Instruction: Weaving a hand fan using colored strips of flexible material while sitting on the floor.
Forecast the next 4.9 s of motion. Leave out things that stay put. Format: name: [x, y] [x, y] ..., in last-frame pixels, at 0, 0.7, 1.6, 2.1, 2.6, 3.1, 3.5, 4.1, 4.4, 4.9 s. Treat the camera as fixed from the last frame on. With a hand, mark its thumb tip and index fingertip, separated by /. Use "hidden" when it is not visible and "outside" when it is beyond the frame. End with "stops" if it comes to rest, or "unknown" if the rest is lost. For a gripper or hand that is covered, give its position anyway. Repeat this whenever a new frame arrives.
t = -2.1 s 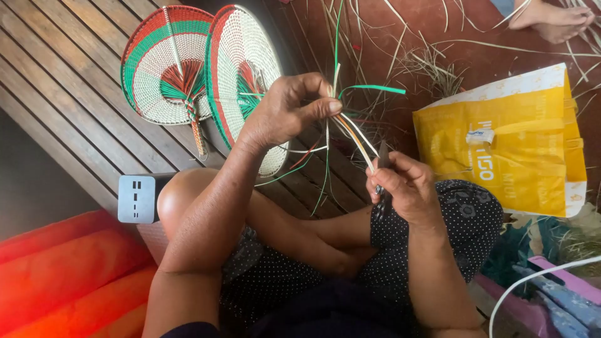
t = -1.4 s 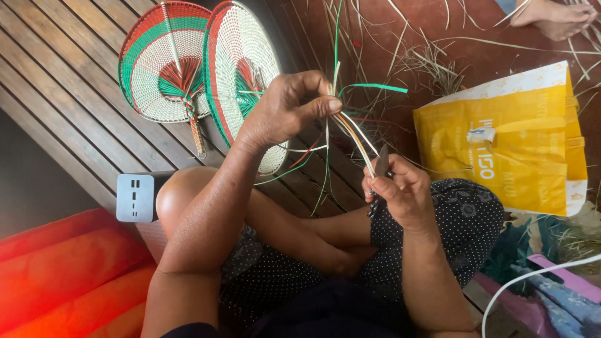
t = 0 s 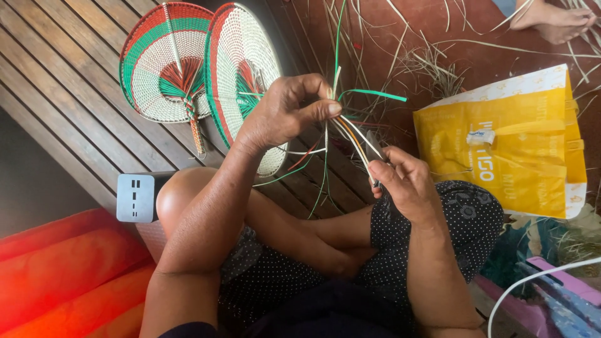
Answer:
small knife with black handle: [377, 160] [374, 162] [378, 185] [374, 194] [393, 168] [374, 185] [372, 185] [372, 183] [369, 183] [379, 172]
left hand: [338, 113]/[332, 113] [340, 116]/[334, 115] [340, 123]/[334, 121] [343, 131]/[339, 129] [332, 113]/[325, 111] [337, 116]/[329, 114] [336, 120]/[329, 118] [336, 121]/[329, 118] [340, 124]/[334, 121] [340, 112]/[333, 110]
right hand: [370, 164]/[367, 172] [369, 162]/[364, 173] [372, 165]/[368, 183] [367, 178]/[362, 189] [399, 149]/[383, 164] [367, 162]/[365, 181] [361, 165]/[363, 181] [362, 162]/[362, 179] [364, 169]/[361, 182] [375, 177]/[363, 172]

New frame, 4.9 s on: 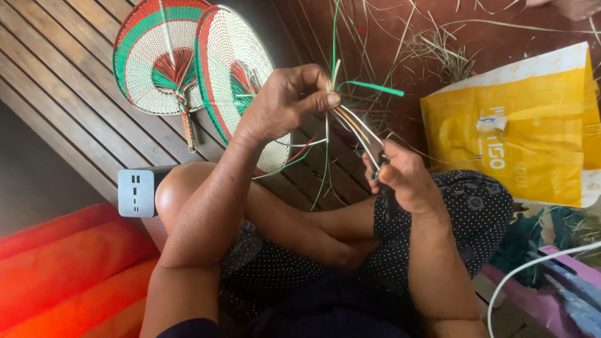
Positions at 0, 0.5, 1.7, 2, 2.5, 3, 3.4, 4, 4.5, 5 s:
woven fan with loose strips on its handle: [240, 95] [241, 94] [244, 95] [244, 96] [250, 100] [248, 102] [247, 104] [246, 104] [250, 102] [253, 109]
small knife with black handle: [380, 164] [373, 163] [369, 176] [380, 185] [370, 158] [361, 180] [364, 180] [388, 161] [414, 145] [387, 127]
left hand: [338, 102]/[331, 101] [337, 102]/[330, 102] [338, 108]/[331, 108] [339, 105]/[331, 107] [342, 106]/[335, 111] [343, 95]/[336, 117] [342, 111]/[337, 127] [342, 115]/[341, 125] [336, 111]/[341, 131] [347, 143]/[353, 142]
right hand: [376, 170]/[364, 164] [371, 156]/[360, 170] [363, 161]/[363, 176] [369, 192]/[371, 206] [349, 158]/[355, 154] [356, 145]/[353, 165] [360, 148]/[358, 167] [396, 143]/[382, 163] [422, 131]/[414, 140] [380, 144]/[383, 135]

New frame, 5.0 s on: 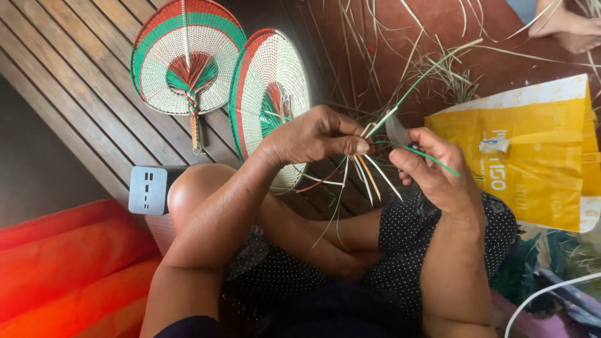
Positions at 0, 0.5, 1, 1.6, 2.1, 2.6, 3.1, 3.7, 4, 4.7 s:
woven fan with loose strips on its handle: [274, 112] [279, 111] [289, 102] [276, 104] [278, 105] [275, 101] [275, 102] [286, 101] stops
small knife with black handle: [401, 139] [395, 136] [405, 158] [422, 172] [392, 144] [393, 163] [389, 178] [400, 152] [383, 158] [377, 162]
left hand: [363, 151]/[368, 151] [362, 154]/[355, 163] [361, 149]/[356, 153] [355, 148]/[351, 156] [356, 161]/[343, 168] [347, 161]/[345, 165] [343, 168]/[347, 168] [351, 168]/[344, 172] [351, 168]/[344, 174] [348, 173]/[341, 175]
right hand: [393, 155]/[396, 146] [390, 144]/[393, 146] [410, 165]/[407, 171] [434, 184]/[421, 177] [399, 138]/[395, 157] [396, 166]/[396, 176] [394, 187]/[389, 189] [400, 165]/[394, 167] [388, 166]/[388, 176] [383, 170]/[383, 180]

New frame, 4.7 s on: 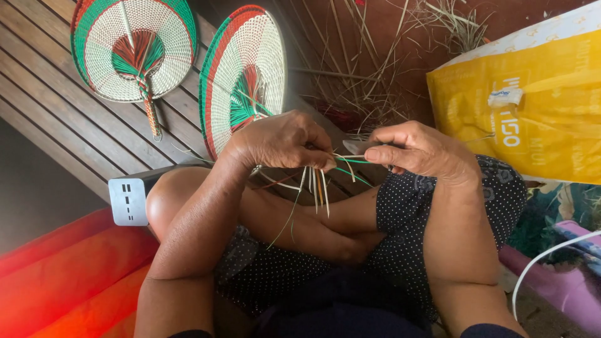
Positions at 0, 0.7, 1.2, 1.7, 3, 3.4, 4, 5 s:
woven fan with loose strips on its handle: [249, 99] [253, 102] [253, 103] [258, 103] [219, 82] [276, 126] [251, 145] [279, 136]
small knife with black handle: [363, 147] [393, 172] [365, 142] [351, 147] [445, 124] [451, 152] [364, 112] [380, 118]
left hand: [329, 169]/[324, 170] [328, 172]/[325, 173] [333, 166]/[325, 175] [336, 169]/[328, 175] [304, 64]/[306, 71] [270, 57]/[279, 55] [254, 88]/[261, 99] [276, 100]/[290, 90]
right hand: [370, 156]/[373, 165] [388, 187]/[389, 193] [347, 178]/[348, 147] [349, 159]/[357, 164] [457, 130]/[434, 112] [436, 156]/[419, 127] [318, 108]/[319, 74] [323, 121]/[320, 93]

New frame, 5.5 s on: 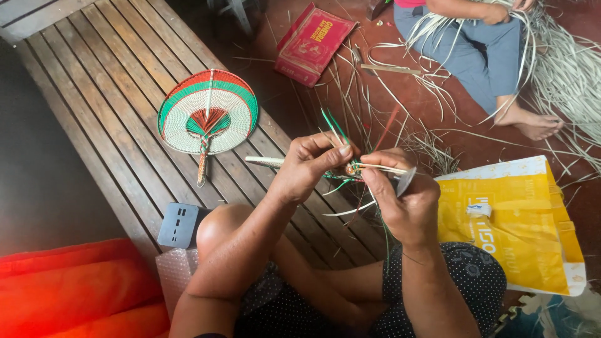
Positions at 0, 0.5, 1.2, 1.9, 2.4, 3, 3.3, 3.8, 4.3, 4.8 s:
woven fan with loose strips on its handle: [344, 172] [353, 174] [355, 175] [345, 169] [319, 175] [306, 182] [301, 180] [300, 176] [306, 174] [312, 173]
small knife with black handle: [405, 184] [412, 174] [411, 174] [399, 176] [378, 175] [359, 187] [358, 188] [355, 192] [361, 206] [378, 254]
left hand: [349, 148]/[351, 154] [342, 176]/[348, 167] [348, 179]/[347, 164] [355, 184]/[351, 165] [280, 157]/[296, 155] [314, 195]/[313, 172] [312, 200]/[308, 179] [316, 197]/[312, 183] [313, 200]/[311, 195] [312, 214]/[312, 204]
right hand: [365, 172]/[365, 162] [371, 168]/[371, 164] [367, 167]/[369, 163] [356, 172]/[357, 167] [339, 174]/[341, 170] [323, 185]/[322, 181] [318, 187]/[319, 182] [316, 188]/[315, 182] [327, 192]/[325, 188] [345, 260]/[341, 232]

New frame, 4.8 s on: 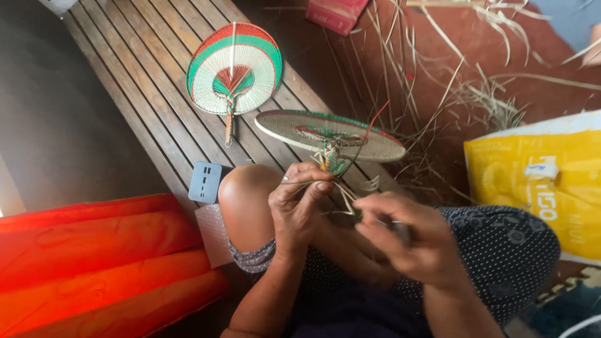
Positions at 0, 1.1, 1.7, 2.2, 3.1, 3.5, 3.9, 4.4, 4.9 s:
woven fan with loose strips on its handle: [330, 143] [362, 175] [368, 177] [366, 178] [367, 180] [370, 181] [373, 180] stops
small knife with black handle: [400, 230] [391, 227] [348, 265] [375, 230] [370, 236] [387, 238] [392, 240] [406, 258] [405, 256]
left hand: [330, 187]/[330, 176] [326, 213]/[325, 212] [332, 219]/[331, 218] [328, 218]/[329, 216] [337, 227]/[335, 226] [341, 231]/[340, 231] [349, 241]/[348, 241] stops
right hand: [363, 234]/[359, 206] [358, 226]/[356, 213] [341, 266]/[326, 239] [349, 232]/[353, 213] [339, 231]/[355, 215] [360, 233]/[365, 227] [365, 233]/[368, 228] [375, 242]/[375, 237] [372, 248]/[373, 242]

